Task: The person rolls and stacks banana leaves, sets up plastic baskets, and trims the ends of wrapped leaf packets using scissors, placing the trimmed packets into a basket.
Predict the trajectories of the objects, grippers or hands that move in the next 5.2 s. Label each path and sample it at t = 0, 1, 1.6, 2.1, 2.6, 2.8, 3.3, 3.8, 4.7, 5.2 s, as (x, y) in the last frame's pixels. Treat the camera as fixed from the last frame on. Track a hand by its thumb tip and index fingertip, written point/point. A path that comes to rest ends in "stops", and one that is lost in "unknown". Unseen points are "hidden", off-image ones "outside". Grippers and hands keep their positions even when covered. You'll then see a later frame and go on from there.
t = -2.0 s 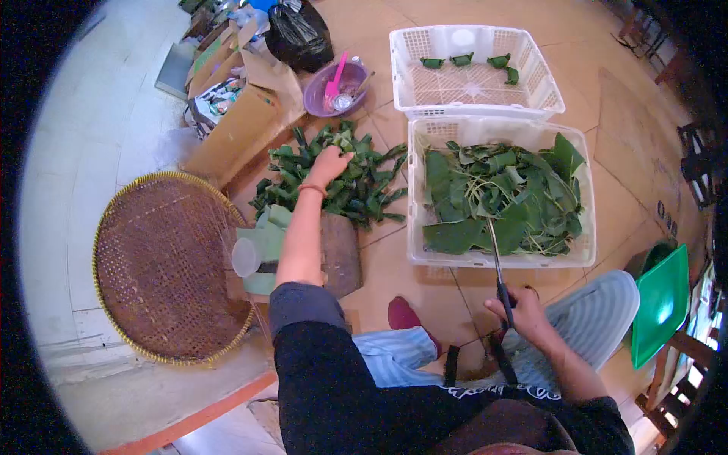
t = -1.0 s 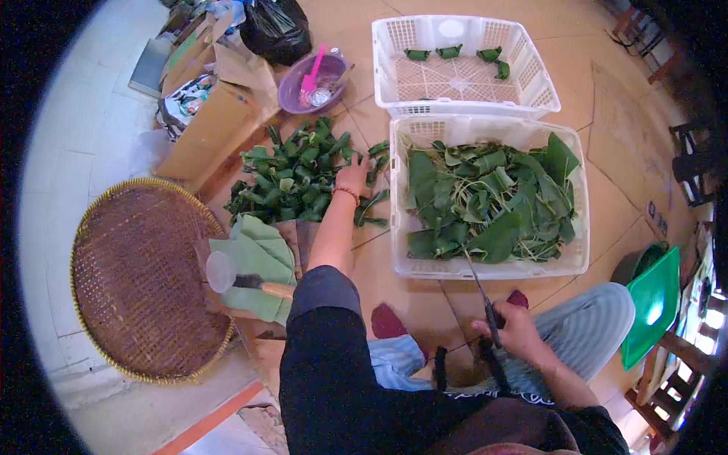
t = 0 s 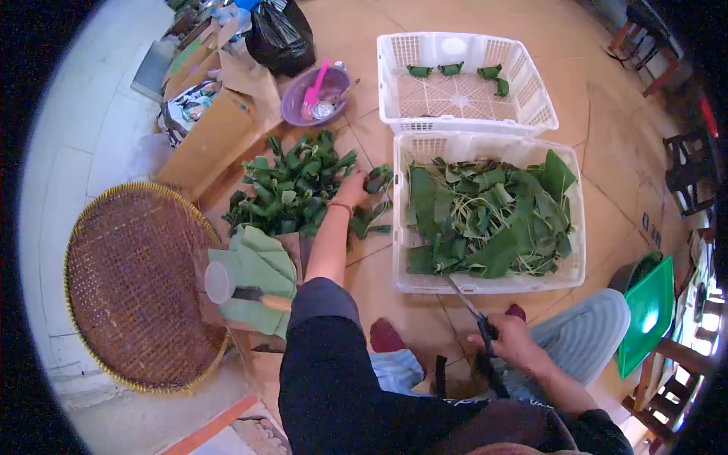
black-handled scissors: (475, 314) (470, 332) (470, 316) (473, 317) (539, 291) (551, 291) (542, 312) (535, 302) (536, 315) (538, 318)
wrapped banana leaf packet: hidden hidden hidden (360, 214) (463, 258) (484, 258) (554, 284) (546, 313) (525, 333) (513, 329)
left hand: (365, 194)/(366, 180) (395, 186)/(391, 173) (372, 214)/(370, 202) (366, 199)/(364, 201) (463, 235)/(468, 236) (473, 231)/(477, 234) (548, 280)/(553, 251) (545, 304)/(559, 280) (543, 304)/(541, 302) (528, 305)/(527, 302)
right hand: (470, 342)/(491, 334) (471, 359)/(490, 342) (476, 343)/(493, 330) (494, 339)/(486, 319) (525, 322)/(540, 317) (537, 318)/(537, 320) (540, 339)/(514, 329) (529, 322)/(515, 319) (521, 353)/(538, 329) (524, 346)/(541, 335)

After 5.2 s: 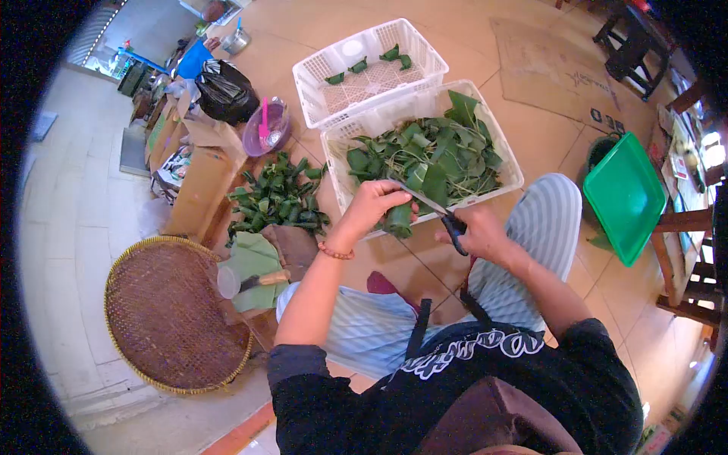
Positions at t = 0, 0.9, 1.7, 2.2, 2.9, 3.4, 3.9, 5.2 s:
black-handled scissors: (444, 213) (453, 220) (442, 221) (438, 217) (439, 221) (445, 227) (446, 240) (443, 233)
wrapped banana leaf packet: (399, 218) (401, 219) (392, 63) stops
wrapped banana leaf packet: hidden hidden (386, 190) (384, 198) (387, 216) (407, 240) (409, 249) (371, 55)
left hand: (408, 197)/(413, 198) (408, 200)/(407, 207) (391, 190)/(385, 185) (398, 198)/(389, 195) (393, 214)/(380, 198) (401, 218)/(403, 215) (414, 228)/(417, 232) (411, 196)/(396, 191)
right hand: (438, 239)/(462, 229) (444, 243)/(467, 244) (437, 243)/(457, 239) (431, 242)/(450, 241) (432, 243)/(457, 243) (445, 265)/(465, 236) (448, 268)/(470, 257) (440, 254)/(460, 249)

